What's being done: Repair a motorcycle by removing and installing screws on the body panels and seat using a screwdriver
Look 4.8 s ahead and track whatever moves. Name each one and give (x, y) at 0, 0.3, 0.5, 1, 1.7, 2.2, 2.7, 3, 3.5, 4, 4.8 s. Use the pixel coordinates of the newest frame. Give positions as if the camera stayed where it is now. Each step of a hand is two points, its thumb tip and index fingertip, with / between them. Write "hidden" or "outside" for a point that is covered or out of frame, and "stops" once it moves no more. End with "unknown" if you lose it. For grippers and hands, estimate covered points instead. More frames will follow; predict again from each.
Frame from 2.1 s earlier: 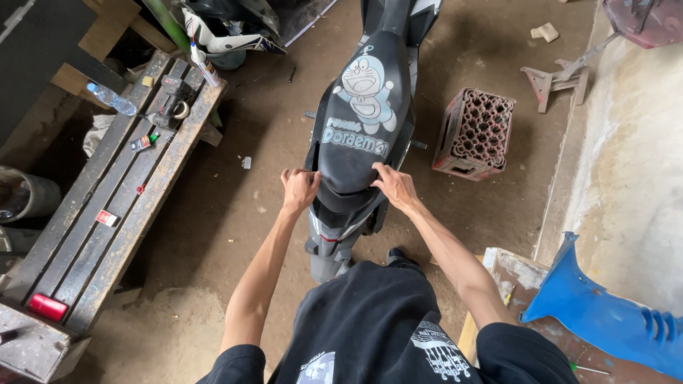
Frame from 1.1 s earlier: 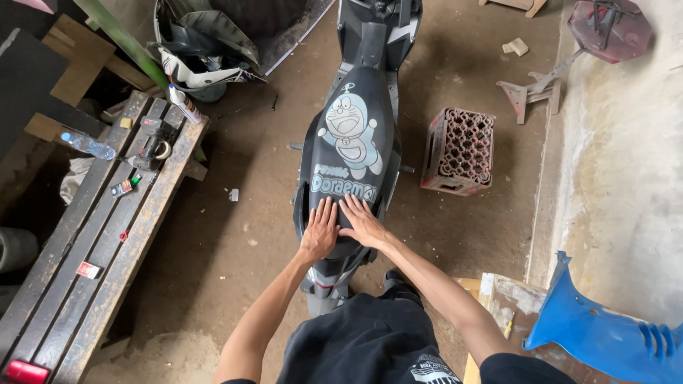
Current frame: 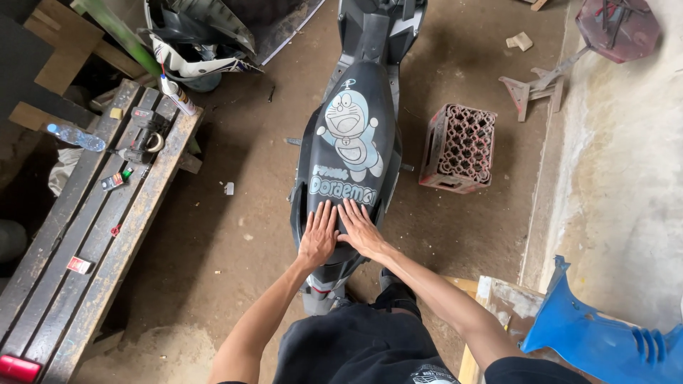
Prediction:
left hand: (338, 233)/(335, 207) (336, 234)/(334, 209) (337, 236)/(335, 211) (337, 239)/(329, 215) (337, 250)/(327, 224) (319, 253)/(327, 225) (324, 271)/(327, 223) (326, 271)/(329, 220) (333, 272)/(332, 224) (321, 256)/(327, 218) (320, 247)/(324, 230)
right hand: (339, 239)/(339, 206) (338, 240)/(337, 208) (340, 241)/(339, 209) (338, 244)/(337, 214) (339, 246)/(342, 217) (323, 246)/(342, 222) (322, 249)/(337, 217) (324, 247)/(337, 215) (327, 251)/(343, 219) (328, 235)/(358, 217) (320, 241)/(333, 227)

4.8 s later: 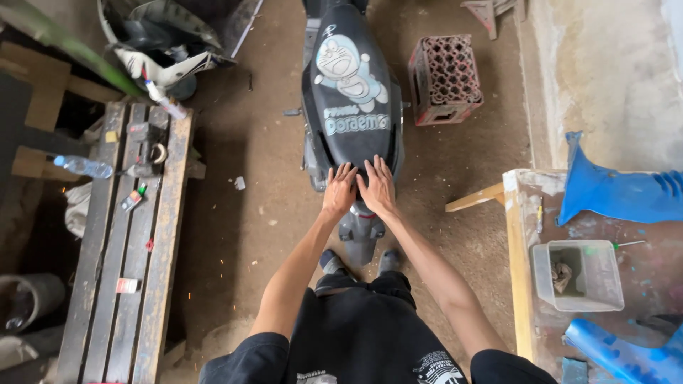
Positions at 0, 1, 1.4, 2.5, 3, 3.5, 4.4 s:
left hand: (357, 185)/(357, 168) (265, 204)/(258, 183) (195, 183)/(189, 164) (172, 10)/outside outside outside outside
right hand: (358, 176)/(366, 160) (323, 188)/(321, 175) (286, 170)/(285, 159) (248, 41)/(248, 32) (244, 10)/(244, 4) outside outside

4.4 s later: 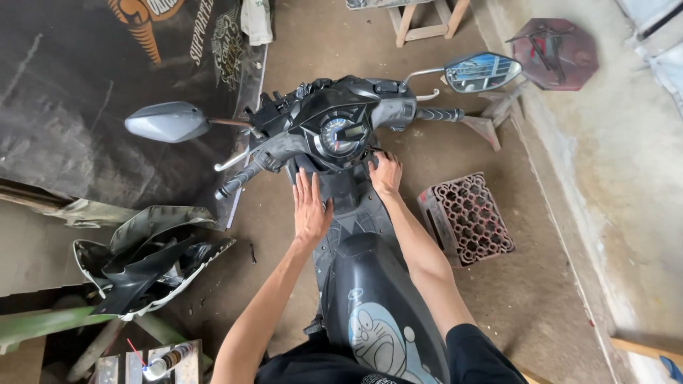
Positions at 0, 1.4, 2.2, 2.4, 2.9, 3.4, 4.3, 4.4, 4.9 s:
scooter side mirror with silver stalk: (482, 73) (482, 73) (484, 67) (479, 74) (461, 86) (462, 85) (479, 127) stops
left hand: (331, 200)/(314, 173) (321, 186)/(309, 160) (325, 168)/(313, 137) (335, 166)/(325, 137) (339, 163)/(331, 132) (338, 169)/(328, 137) (286, 176)/(269, 141) (284, 183)/(256, 149) (277, 168)/(260, 120)
right hand: (370, 163)/(374, 155) (377, 140)/(378, 146) (457, 88)/(457, 63) (452, 100)/(454, 65) (428, 93)/(449, 67) (428, 79)/(457, 68) (407, 125)/(415, 98) (407, 124)/(416, 100) (406, 163)/(425, 140)

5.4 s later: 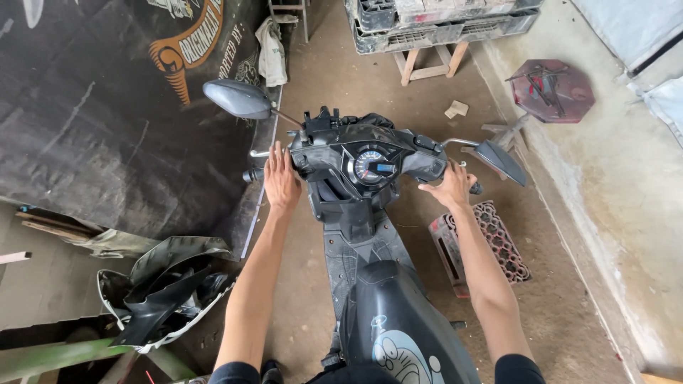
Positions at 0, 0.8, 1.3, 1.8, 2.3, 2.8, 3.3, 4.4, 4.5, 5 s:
left hand: (294, 182)/(285, 147) (282, 163)/(281, 156) (294, 174)/(282, 153) stops
right hand: (417, 187)/(442, 161) (425, 178)/(445, 158) (423, 181)/(445, 160) (429, 180)/(442, 160) (436, 176)/(447, 163) (433, 174)/(443, 171) stops

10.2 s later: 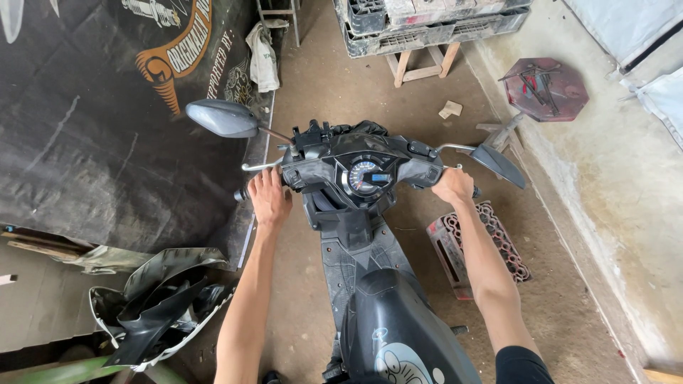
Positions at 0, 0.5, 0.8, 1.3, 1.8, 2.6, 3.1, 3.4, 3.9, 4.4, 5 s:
right hand: (434, 185)/(445, 185) (431, 188)/(443, 181) (433, 188)/(447, 185) (436, 185)/(447, 187) (436, 186)/(447, 184) (436, 181)/(444, 183) (432, 183)/(445, 182) (434, 184)/(446, 182) (436, 182)/(445, 182) (438, 183)/(446, 184) (439, 182)/(445, 170)

